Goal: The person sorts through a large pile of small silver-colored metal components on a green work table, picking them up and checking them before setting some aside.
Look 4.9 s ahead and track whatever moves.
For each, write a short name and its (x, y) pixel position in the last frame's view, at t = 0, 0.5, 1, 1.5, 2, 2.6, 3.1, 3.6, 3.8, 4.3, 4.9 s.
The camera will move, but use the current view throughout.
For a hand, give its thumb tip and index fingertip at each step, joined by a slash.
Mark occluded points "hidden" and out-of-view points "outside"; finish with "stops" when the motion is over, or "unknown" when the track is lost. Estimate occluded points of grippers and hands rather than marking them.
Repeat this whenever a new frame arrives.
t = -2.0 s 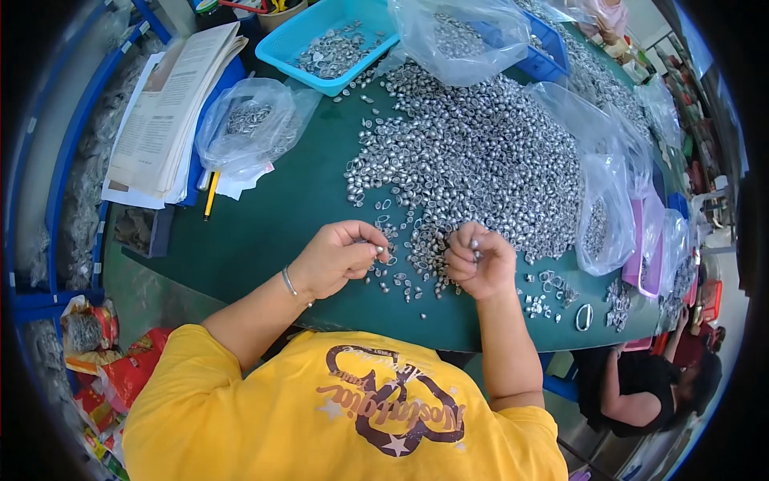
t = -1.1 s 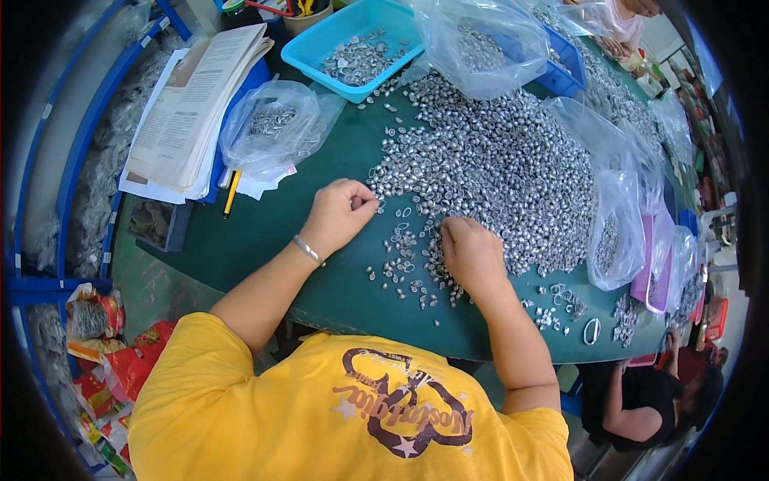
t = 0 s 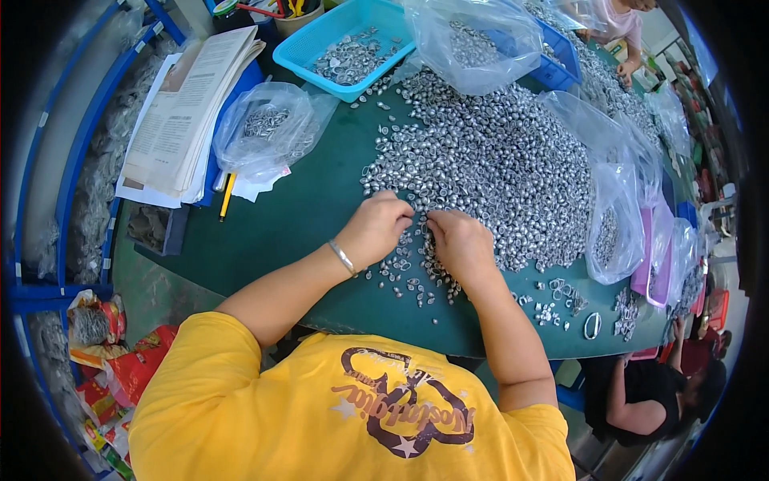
handful of small silver metal pieces: hidden (459, 258) (471, 267) (484, 276) (498, 273) (514, 271) (499, 277) (486, 283) (492, 276) (493, 279) (495, 282)
left hand: (408, 219)/(409, 212) (407, 229)/(404, 222) (415, 221)/(421, 215) (401, 216)/(404, 210) (417, 251)/(429, 249) (416, 251)/(428, 255) (423, 247)/(423, 241) (413, 254)/(418, 246) (421, 262)/(428, 253) (431, 254)/(433, 249) (449, 247)/(446, 244)
right hand: (432, 222)/(434, 220) (448, 238)/(441, 237) (430, 239)/(431, 234) (478, 255)/(469, 253) (455, 265)/(462, 263) (517, 270)/(510, 266) (471, 257)/(476, 251) (461, 274)/(464, 262) (482, 279)/(479, 273) (461, 256)/(464, 254) (495, 264)/(488, 261)

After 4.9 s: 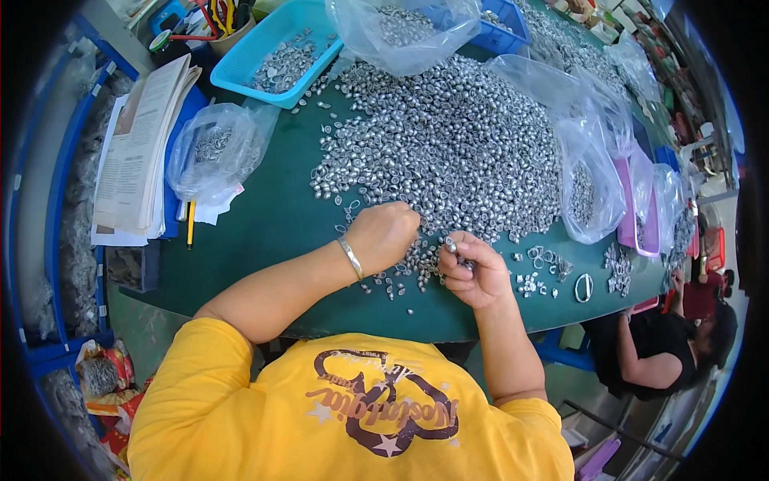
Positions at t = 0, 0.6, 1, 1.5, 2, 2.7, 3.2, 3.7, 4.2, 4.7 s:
handful of small silver metal pieces: (465, 262) (465, 266) (466, 261) (467, 254) (460, 239) (452, 221) (454, 231) hidden hidden hidden
handful of small silver metal pieces: hidden (373, 237) (366, 228) (372, 227) (370, 229) (366, 232) (379, 246) (408, 182) hidden hidden
left hand: (414, 234)/(410, 231) (397, 248)/(393, 245) (385, 229)/(384, 232) (388, 227)/(397, 227) (405, 213)/(402, 208) (379, 212)/(384, 218) (388, 225)/(395, 227) (409, 157)/(423, 157) (421, 99)/(429, 98) (375, 307)/(399, 265)
right hand: (462, 243)/(454, 242) (461, 242)/(450, 244) (427, 227)/(426, 220) (453, 233)/(443, 234) (416, 225)/(417, 219) (434, 213)/(432, 214) (422, 229)/(421, 219) (453, 236)/(453, 228) (486, 285)/(484, 277) (452, 293)/(451, 284)

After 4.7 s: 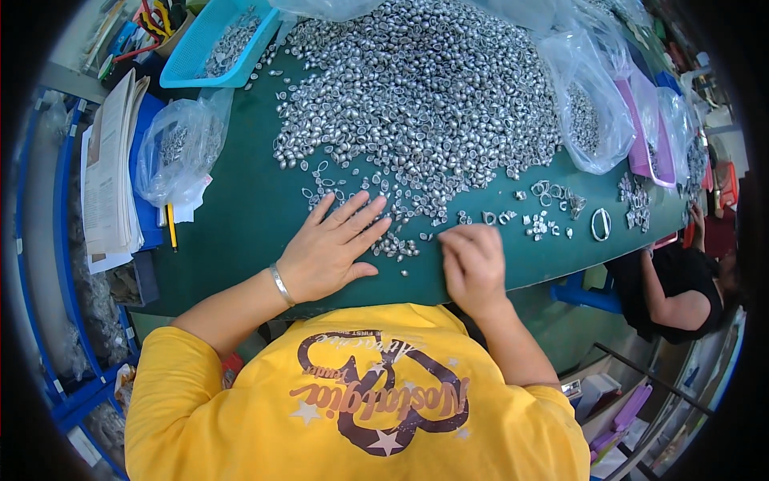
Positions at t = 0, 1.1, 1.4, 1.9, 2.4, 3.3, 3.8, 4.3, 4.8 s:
left hand: (369, 273)/(386, 223) (387, 194)/(386, 192) (364, 200)/(367, 195) (360, 208)/(363, 189) (338, 210)/(340, 194) (338, 199)/(351, 184) (248, 58)/(255, 49) (348, 230)/(345, 224) (302, 191)/(303, 180)
right hand: (451, 246)/(447, 236) (444, 239)/(445, 233) (512, 206)/(512, 199) (432, 244)/(425, 227) (383, 244)/(380, 236) (401, 221)/(397, 212) (408, 219)/(409, 204) (384, 227)/(380, 216) (342, 182)/(337, 177)

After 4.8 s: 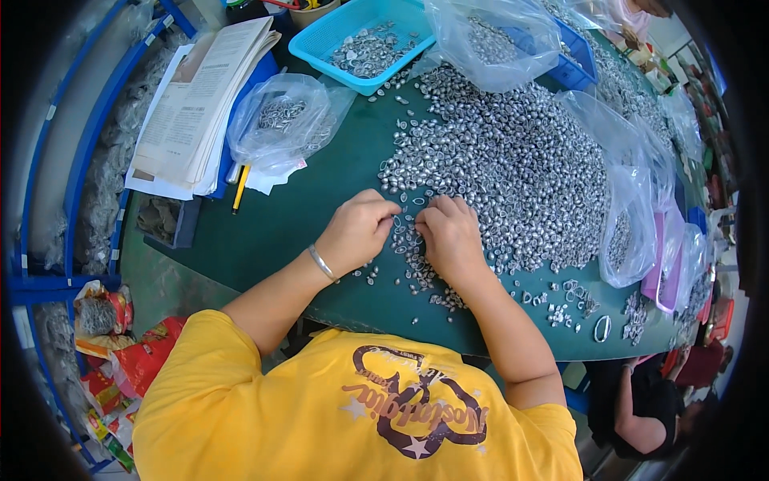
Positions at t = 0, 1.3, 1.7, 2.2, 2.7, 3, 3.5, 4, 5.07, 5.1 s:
left hand: (388, 217)/(394, 208) (398, 233)/(397, 225) (397, 239)/(398, 231) (398, 238)/(398, 229) (397, 241)/(397, 232) (398, 244)/(400, 235) (396, 243)/(402, 230) (382, 240)/(384, 237) (397, 265)/(399, 258) (397, 266)/(399, 258)
right hand: (424, 224)/(423, 217) (430, 241)/(429, 236) (448, 207)/(447, 211) (449, 216)/(448, 213) (469, 240)/(464, 230) (476, 229)/(466, 233) (465, 214)/(461, 215) (437, 252)/(433, 245) (470, 252)/(470, 251) (474, 248)/(472, 249)

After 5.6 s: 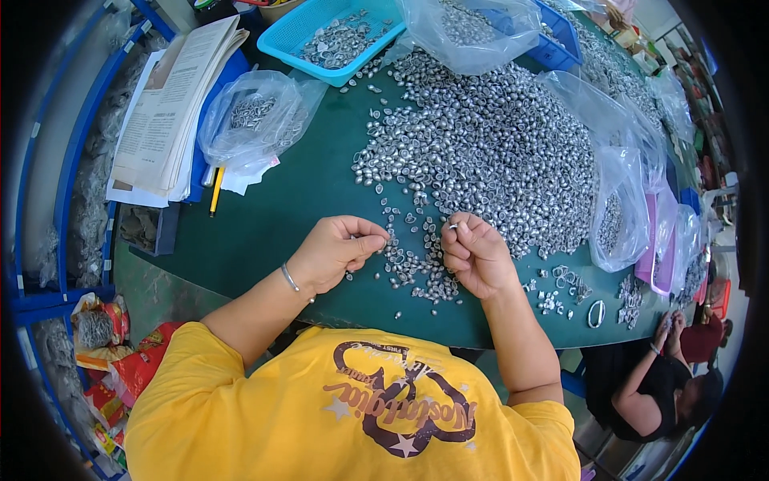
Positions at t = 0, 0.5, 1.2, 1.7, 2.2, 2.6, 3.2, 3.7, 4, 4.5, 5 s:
small silver oval rings: hidden (381, 236) (372, 233) (378, 236) (366, 240) (383, 245) (386, 266) hidden hidden hidden hidden
left hand: (381, 242)/(385, 240) (374, 231)/(384, 226) (372, 233)/(388, 227) (377, 235)/(394, 227) (369, 234)/(381, 231) (376, 240)/(382, 238) (387, 236)/(411, 246) (265, 88)/(273, 87) (267, 107)/(260, 107) (259, 88)/(254, 77) unknown
right hand: (464, 221)/(454, 221) (413, 225)/(414, 219) (447, 215)/(451, 211) (439, 231)/(439, 226) (435, 252)/(430, 254) (411, 265)/(404, 258) (401, 268)/(398, 258) (461, 270)/(459, 262) (461, 288)/(463, 280) (466, 297)/(469, 287) (514, 306)/(523, 298)

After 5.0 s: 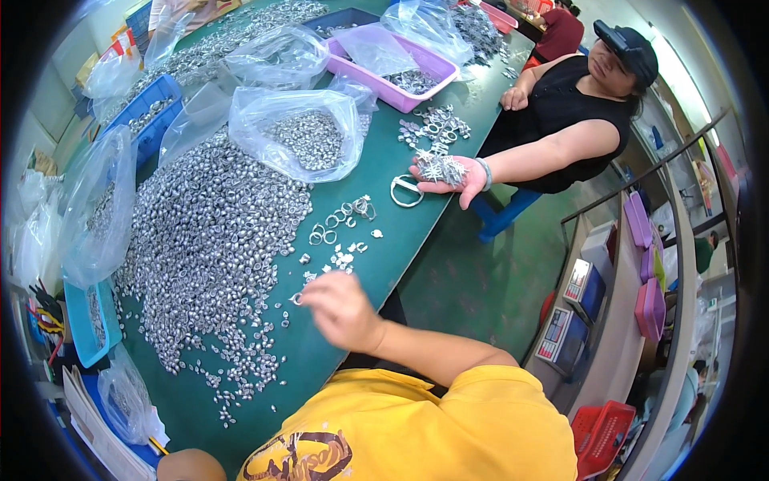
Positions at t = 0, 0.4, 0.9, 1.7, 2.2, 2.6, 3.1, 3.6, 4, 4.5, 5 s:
star-shaped silver metal ornament: hidden hidden hidden hidden (420, 175) (322, 298) (312, 313) (308, 317) stops
right hand: (322, 305)/(309, 300) (449, 192)/(453, 180) (440, 181)/(443, 159) (441, 180)/(440, 177) (428, 180)/(428, 176) (342, 286)/(336, 284) (328, 306)/(323, 295) (320, 314)/(315, 307) (325, 321)/(314, 314) (332, 328)/(317, 320) (322, 318)/(317, 308)

